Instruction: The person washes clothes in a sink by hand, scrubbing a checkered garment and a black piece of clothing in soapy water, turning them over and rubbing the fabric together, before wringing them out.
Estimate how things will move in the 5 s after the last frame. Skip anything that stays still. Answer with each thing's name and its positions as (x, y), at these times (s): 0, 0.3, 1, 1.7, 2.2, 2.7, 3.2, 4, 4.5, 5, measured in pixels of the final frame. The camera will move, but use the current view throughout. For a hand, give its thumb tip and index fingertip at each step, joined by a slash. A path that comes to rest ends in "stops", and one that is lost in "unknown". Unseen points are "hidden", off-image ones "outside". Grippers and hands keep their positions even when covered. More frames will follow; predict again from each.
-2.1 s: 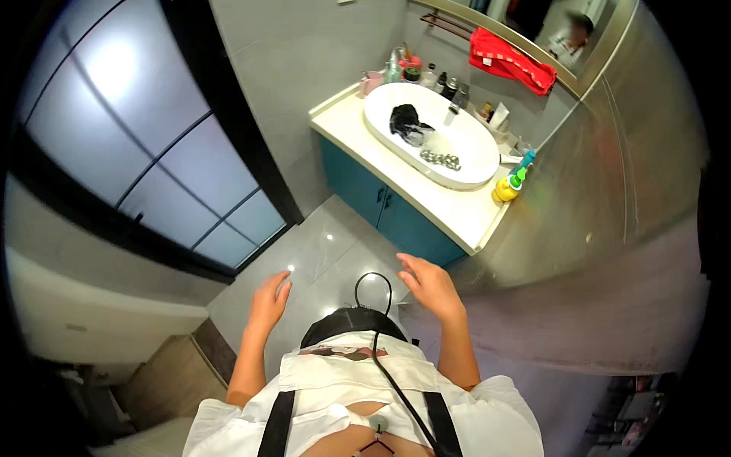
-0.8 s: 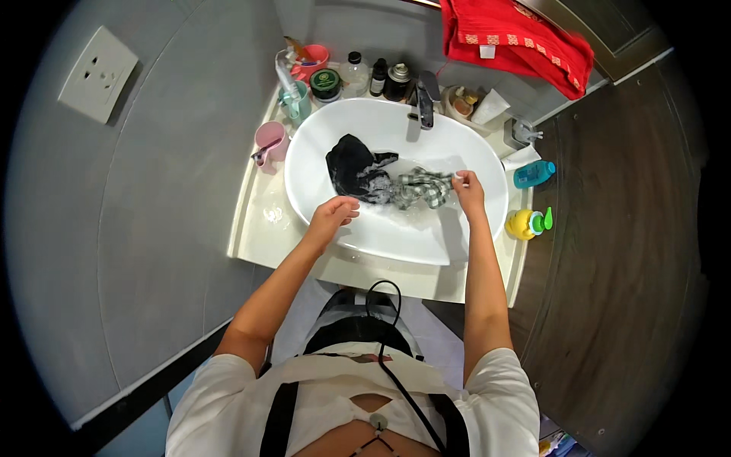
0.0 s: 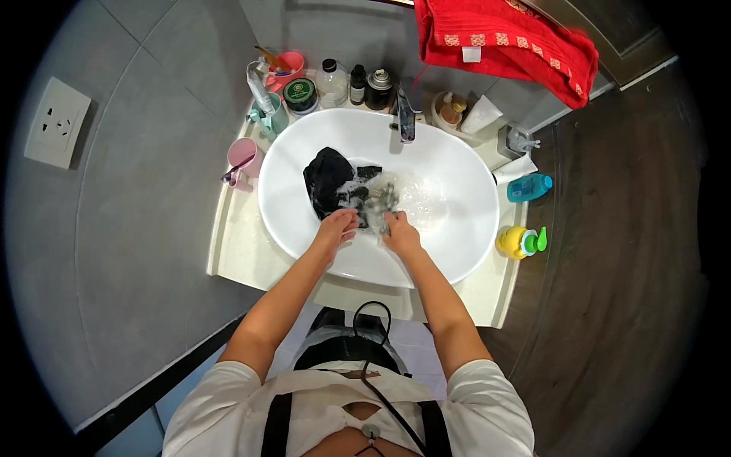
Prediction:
green and white checkered garment: (382, 202) (375, 211) (369, 211) (380, 221) (393, 224) (377, 228) (370, 217) (393, 217) (408, 190) (386, 198)
left hand: (349, 215)/(355, 213) (354, 204)/(361, 205) (360, 173)/(369, 184) (345, 194)/(352, 204) (374, 218)/(376, 203) (363, 212)/(368, 205) (358, 220)/(360, 193) (326, 209)/(329, 203) (364, 193)/(375, 183) (350, 210)/(357, 201)
right hand: (388, 237)/(387, 215) (389, 220)/(386, 204) (368, 212)/(374, 202) (419, 202)/(404, 213) (431, 208)/(400, 206) (386, 228)/(397, 208) (381, 230)/(383, 221) (455, 219)/(450, 206) (456, 209)/(450, 192) (418, 226)/(411, 209)

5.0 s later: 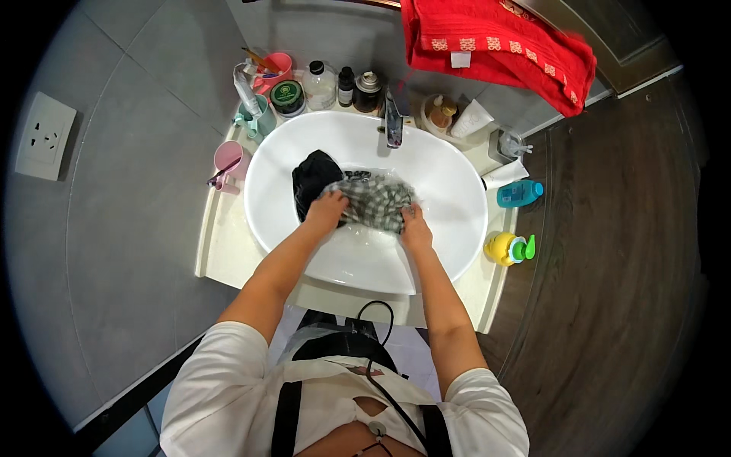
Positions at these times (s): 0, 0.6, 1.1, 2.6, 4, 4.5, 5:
green and white checkered garment: (373, 201) (378, 231) (384, 205) (363, 218) (366, 214) (359, 229) (364, 227)
left hand: (337, 212)/(344, 203) (325, 219)/(332, 216) (341, 186)/(343, 187) (346, 190)/(359, 194) (345, 190)/(356, 198) (357, 215)/(363, 209) (355, 230)/(360, 222)
right hand: (405, 229)/(398, 212) (427, 246)/(414, 231) (428, 215)/(434, 213) (384, 222)/(370, 208) (392, 202)/(392, 204) (376, 218)/(370, 217) (380, 216)/(375, 209)

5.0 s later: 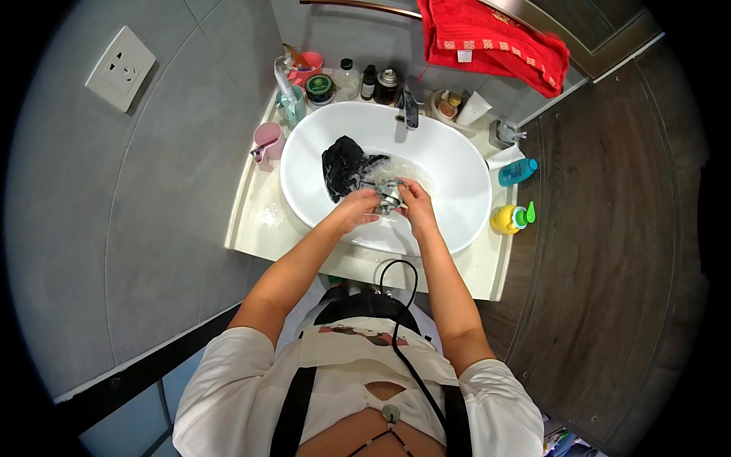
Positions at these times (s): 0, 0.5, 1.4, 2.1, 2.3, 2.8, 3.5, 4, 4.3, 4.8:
green and white checkered garment: (388, 197) (389, 195) (400, 184) (406, 182) (406, 182) (391, 182) (409, 200) (400, 177) (398, 183) (388, 192)
black garment: (344, 166) (344, 166) (344, 166) (344, 166) (344, 166) (342, 157) (324, 168) (324, 170) (326, 173) (336, 171)
left hand: (380, 200)/(383, 195) (379, 195)/(380, 188) (346, 165)/(353, 163) (382, 202)/(386, 189) (368, 194)/(372, 176) (347, 195)/(358, 165) (337, 181)/(336, 183) (345, 195)/(347, 192) (341, 200)/(338, 202) (369, 199)/(374, 195)
right hand: (402, 186)/(397, 182) (405, 188)/(400, 182) (449, 196)/(452, 185) (442, 202)/(442, 193) (434, 206)/(437, 197) (388, 208)/(398, 188) (418, 224)/(417, 207) (410, 193)/(409, 175) (410, 203)/(414, 186) (402, 217)/(403, 199)

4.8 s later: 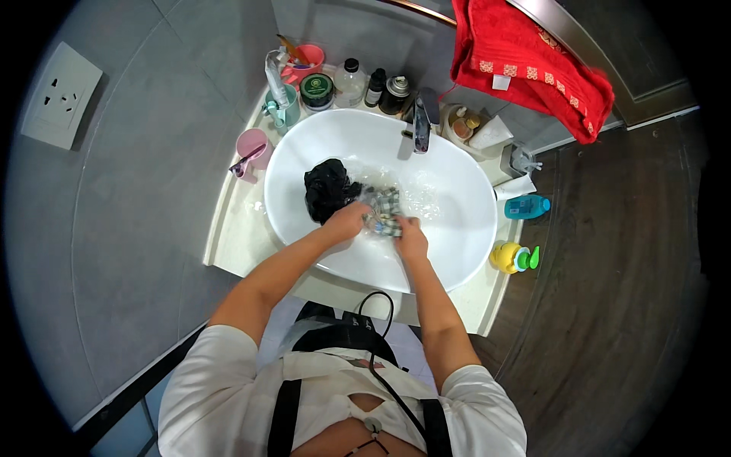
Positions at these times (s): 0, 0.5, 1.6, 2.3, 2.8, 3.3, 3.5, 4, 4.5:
green and white checkered garment: (384, 213) (391, 217) (398, 222) (407, 214) (391, 219) (385, 220) (387, 221) (390, 213) (394, 220)
left hand: (363, 219)/(368, 214) (375, 186)/(385, 188) (378, 201)/(380, 198) (381, 207)/(380, 203) (374, 184)/(375, 189) (366, 210)/(368, 212) (365, 212)/(366, 215) (361, 211)/(362, 213) (375, 195)/(384, 203)
right hand: (396, 239)/(399, 219) (393, 231)/(390, 216) (428, 209)/(417, 216) (436, 213)/(435, 209) (435, 214)/(431, 210) (405, 242)/(402, 206) (412, 235)/(411, 216) (399, 230)/(406, 221) (403, 232)/(401, 216)

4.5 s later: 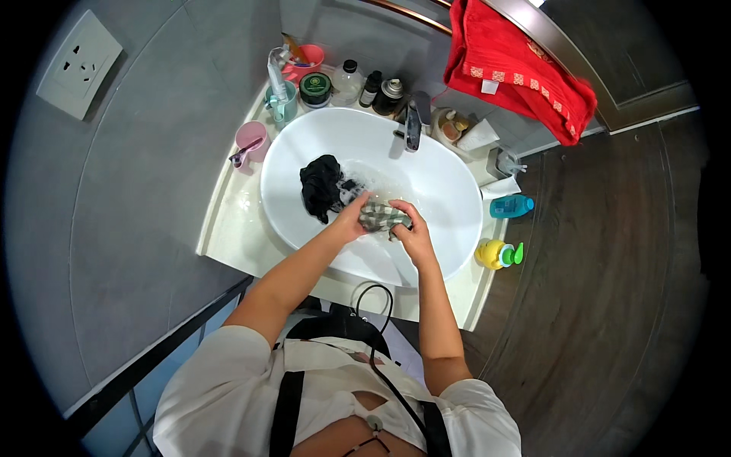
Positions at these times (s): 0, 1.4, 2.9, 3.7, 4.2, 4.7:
green and white checkered garment: (384, 216) (381, 193) (384, 209) (383, 217) (405, 213) (407, 195)
left hand: (366, 192)/(375, 200) (341, 189)/(348, 197) (365, 182)/(374, 191) (380, 196)/(387, 206) (387, 211)/(386, 201) (385, 177)/(380, 181)
right hand: (393, 226)/(391, 211) (391, 215)/(399, 206) (400, 206)/(402, 198) (395, 201)/(393, 207) (437, 199)/(426, 207) (443, 201)/(442, 199)

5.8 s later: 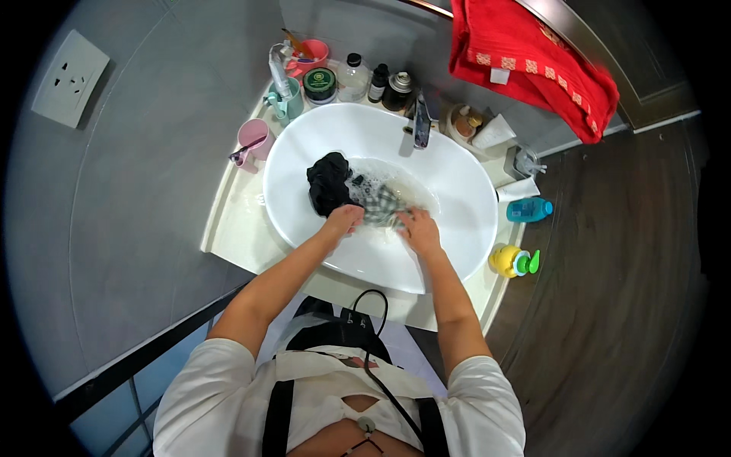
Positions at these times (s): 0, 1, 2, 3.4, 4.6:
green and white checkered garment: (378, 205) (386, 216) (393, 219) (384, 198) (386, 217)
left hand: (360, 209)/(363, 211) (371, 190)/(382, 197) (386, 195)/(390, 206) (357, 206)/(362, 210) (378, 182)/(388, 195)
right hand: (399, 234)/(399, 213) (394, 225)/(387, 208) (408, 204)/(410, 210) (396, 232)/(404, 218) (395, 198)/(395, 202)

